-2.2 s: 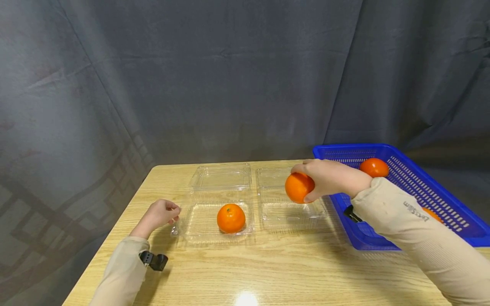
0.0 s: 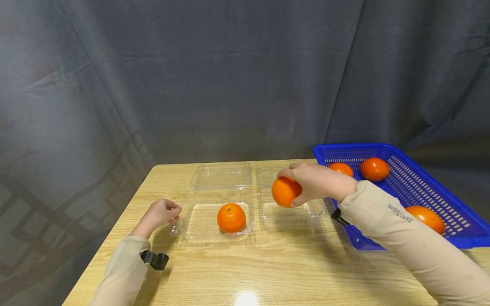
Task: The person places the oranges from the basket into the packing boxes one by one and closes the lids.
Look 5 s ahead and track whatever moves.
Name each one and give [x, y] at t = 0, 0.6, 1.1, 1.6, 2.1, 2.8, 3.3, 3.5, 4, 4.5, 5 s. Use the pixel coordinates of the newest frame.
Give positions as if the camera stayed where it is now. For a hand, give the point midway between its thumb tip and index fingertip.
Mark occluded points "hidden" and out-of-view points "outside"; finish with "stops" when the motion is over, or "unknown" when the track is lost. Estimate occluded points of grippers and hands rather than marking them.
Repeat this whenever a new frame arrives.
round orange: [286, 192] [282, 194] [276, 196] [271, 198] [266, 200] [261, 202] [258, 205] [256, 206] [254, 207] [251, 209] [249, 210]
right hand: [289, 194] [285, 196] [280, 198] [274, 201] [268, 204] [263, 206] [259, 209] [258, 210] [256, 211] [252, 213] [250, 214]

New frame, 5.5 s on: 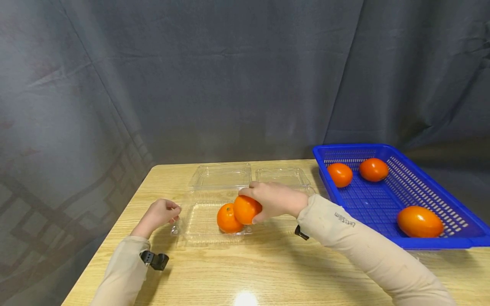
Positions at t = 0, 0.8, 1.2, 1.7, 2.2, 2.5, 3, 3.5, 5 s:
round orange: [247, 209] [243, 209] [240, 211] [237, 213] [235, 216] [235, 218] stops
orange with green stem spot: [230, 218] [225, 218] [221, 217] [215, 217] [212, 217] stops
right hand: [249, 212] [243, 211] [240, 213] [237, 216] stops

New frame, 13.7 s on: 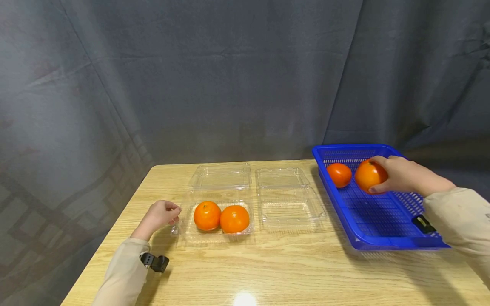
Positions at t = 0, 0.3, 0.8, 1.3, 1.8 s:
glossy oval orange: [372, 177] [370, 176] [366, 174] [360, 171] [356, 171]
right hand: [375, 178] [373, 177] [367, 174] [363, 173] [359, 172]

